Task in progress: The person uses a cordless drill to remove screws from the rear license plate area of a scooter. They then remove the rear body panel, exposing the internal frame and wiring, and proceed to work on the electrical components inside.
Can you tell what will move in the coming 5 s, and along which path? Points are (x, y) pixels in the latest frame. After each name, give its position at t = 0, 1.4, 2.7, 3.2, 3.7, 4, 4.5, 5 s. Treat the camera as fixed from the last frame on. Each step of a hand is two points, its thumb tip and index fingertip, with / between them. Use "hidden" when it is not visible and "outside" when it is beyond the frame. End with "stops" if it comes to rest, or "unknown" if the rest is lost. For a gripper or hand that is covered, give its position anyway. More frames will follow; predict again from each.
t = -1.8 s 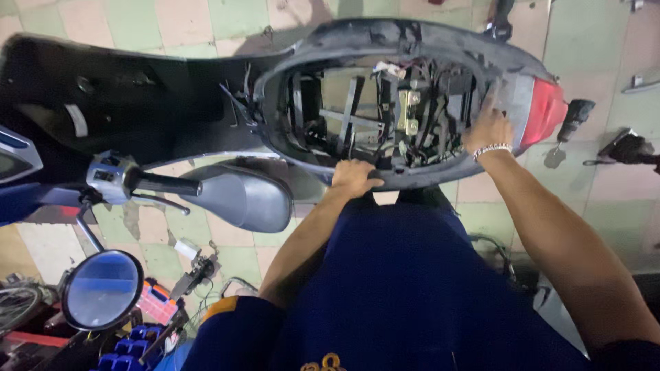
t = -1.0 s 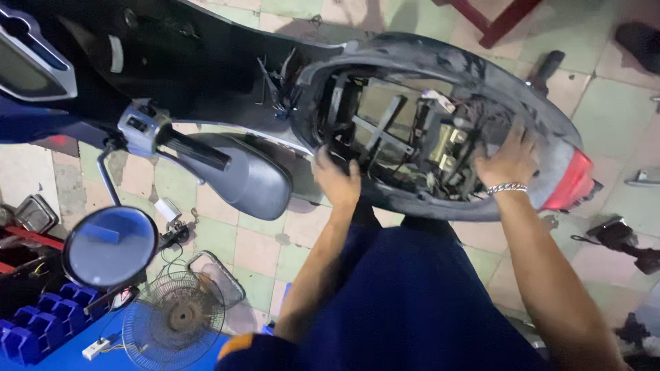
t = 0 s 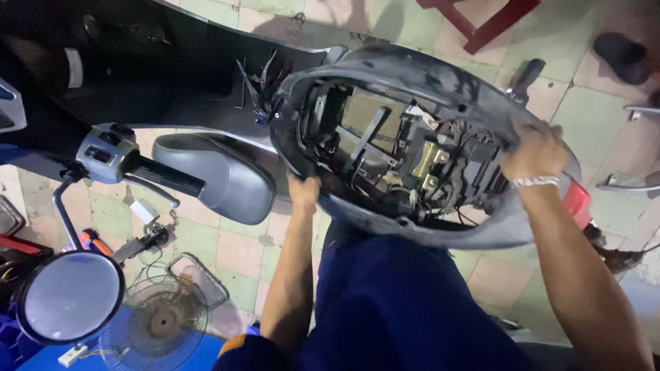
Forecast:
grey scooter rear body panel with red tail light: (428, 146) (404, 136) (402, 120) (431, 140) (449, 160) (446, 158) (451, 152) (445, 145)
left hand: (315, 178)/(298, 163) (305, 146)/(283, 147) (293, 140)/(287, 135) (388, 185)/(381, 171) (382, 233)/(375, 213) (375, 225)/(370, 204) (386, 222)/(380, 203) (386, 223)/(388, 196)
right hand: (510, 150)/(517, 123) (336, 94)/(346, 99) (338, 65)/(336, 77) (480, 198)/(529, 194) (491, 217)/(541, 188) (483, 211)/(533, 176) (494, 200)/(537, 170) (496, 192)/(530, 167)

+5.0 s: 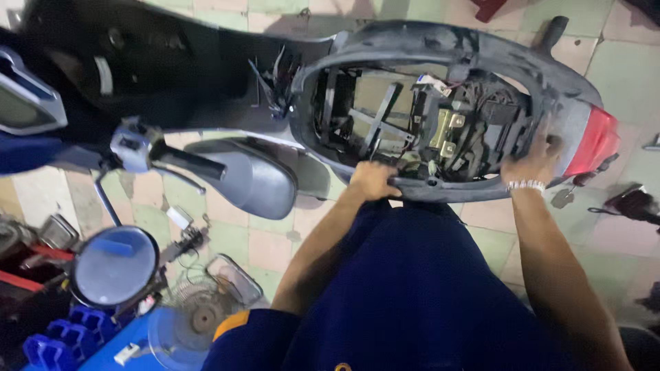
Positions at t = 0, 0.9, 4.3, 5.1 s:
grey scooter rear body panel with red tail light: (452, 113) (353, 176) (385, 130) (371, 127)
left hand: (399, 198)/(399, 173) (367, 220)/(372, 215) (365, 166)/(366, 165) (388, 163)/(400, 157)
right hand: (513, 158)/(547, 126) (351, 248)/(345, 230) unknown

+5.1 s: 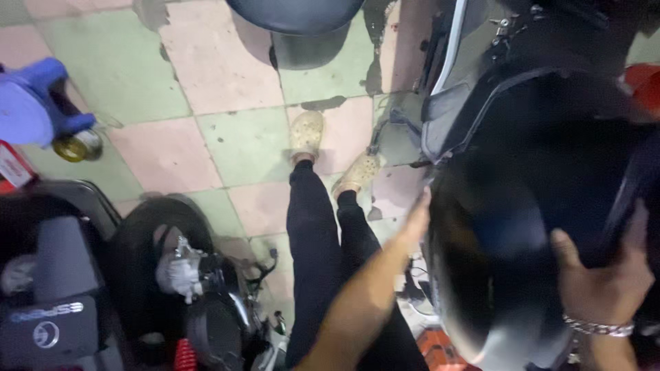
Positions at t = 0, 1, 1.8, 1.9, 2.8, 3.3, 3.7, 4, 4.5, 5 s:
grey scooter rear body panel with red tail light: (541, 216) outside (655, 334) (653, 316) (658, 296) outside (637, 301) (561, 285) (546, 263) (555, 283)
left hand: (424, 199)/(423, 200) (617, 291)/(594, 272) (631, 147)/(639, 98) (616, 138)/(611, 103) (591, 140)/(587, 118) (614, 135)/(606, 113) (569, 132)/(556, 111) (575, 131)/(559, 104) (501, 114)/(491, 104) (484, 145)/(471, 133)
right hand: (546, 235)/(640, 204) (641, 349)/outside outside outside outside outside outside outside (515, 181)/(503, 181) (621, 169)/(586, 175)

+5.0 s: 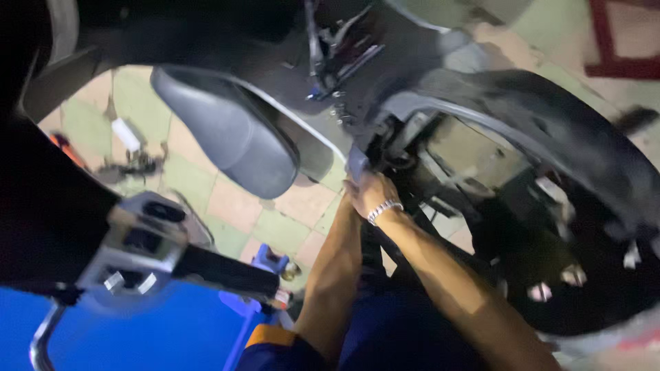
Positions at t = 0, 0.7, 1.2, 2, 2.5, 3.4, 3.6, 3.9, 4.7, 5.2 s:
grey scooter rear body panel with red tail light: (510, 211) (583, 297) (569, 291) (565, 329) (567, 278) (539, 233) (535, 232) (526, 229) (512, 213) (512, 213)
left hand: (371, 163)/(370, 156) (493, 300)/(485, 292) (486, 292)/(483, 278) (585, 367)/(593, 342) (635, 340)/(612, 304) outside/(647, 254) (659, 278)/(645, 255) outside/(651, 255) outside outside
right hand: (344, 182)/(363, 178) (568, 327)/(654, 327) (569, 316)/(643, 324) (465, 344)/(473, 333) (558, 343)/(559, 331) (581, 286)/(563, 279) (580, 288)/(561, 285) (567, 286)/(548, 282) outside outside

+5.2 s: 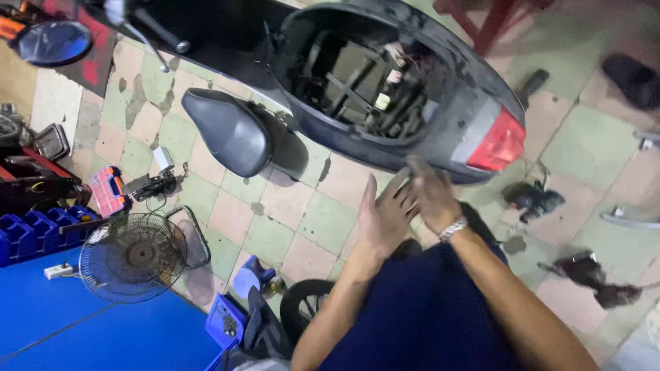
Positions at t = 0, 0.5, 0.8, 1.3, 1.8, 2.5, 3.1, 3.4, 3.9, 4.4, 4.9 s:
cross-shaped metal bracket: (349, 91) (349, 91) (349, 91) (337, 84) (331, 76) (328, 63) (337, 72) (272, 83) (214, 147) (225, 137) (232, 140)
left hand: (385, 183)/(416, 173) (319, 153)/(327, 149) (318, 100)/(315, 93) (318, 92)/(316, 94) (318, 97)/(316, 100) (322, 102)/(320, 105) (289, 80)/(293, 85) (254, 127)/(253, 122) (226, 172)/(226, 171) (234, 160)/(230, 157) (237, 149)/(239, 149)
right hand: (413, 190)/(413, 166) (360, 129)/(362, 120) (348, 106)/(359, 91) (341, 92)/(353, 99) (338, 83)/(348, 91) (338, 85)/(349, 96) (362, 91)/(369, 107) (300, 121)/(314, 128) (238, 155)/(241, 128) (225, 178)/(237, 171) (223, 155)/(235, 149)

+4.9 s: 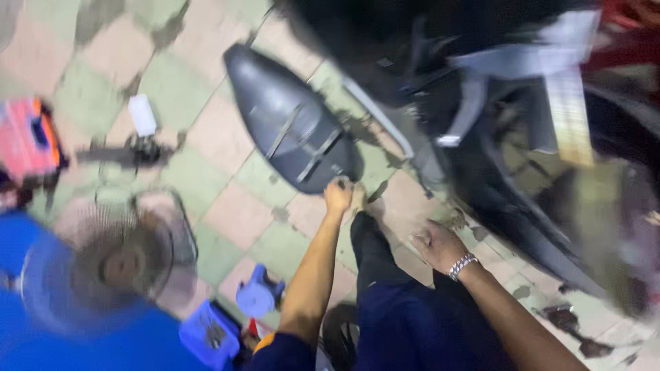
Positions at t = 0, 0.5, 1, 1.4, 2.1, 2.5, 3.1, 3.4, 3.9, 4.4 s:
brown cardboard sheet: (531, 165) (530, 157) (507, 155) (504, 154) outside outside hidden hidden hidden hidden
black connector with red and green wires: hidden hidden hidden hidden (560, 206) (560, 206) (515, 177) (478, 170) (463, 157) (451, 162)
left hand: (350, 184)/(347, 181) (573, 219)/(570, 211) (574, 215)/(569, 208) (576, 216)/(566, 211) (554, 230)/(549, 228) (564, 231)/(556, 229) (539, 162)/(538, 153) (493, 160)/(488, 155) (510, 170)/(506, 152) (510, 165)/(503, 154)
right hand: (411, 238)/(415, 225) (542, 190)/(542, 183) (519, 170)/(524, 171) (518, 159)/(514, 170) outside outside (506, 182)/(499, 177) (472, 174)/(460, 177) (467, 151)/(459, 159) (457, 161)/(452, 166)

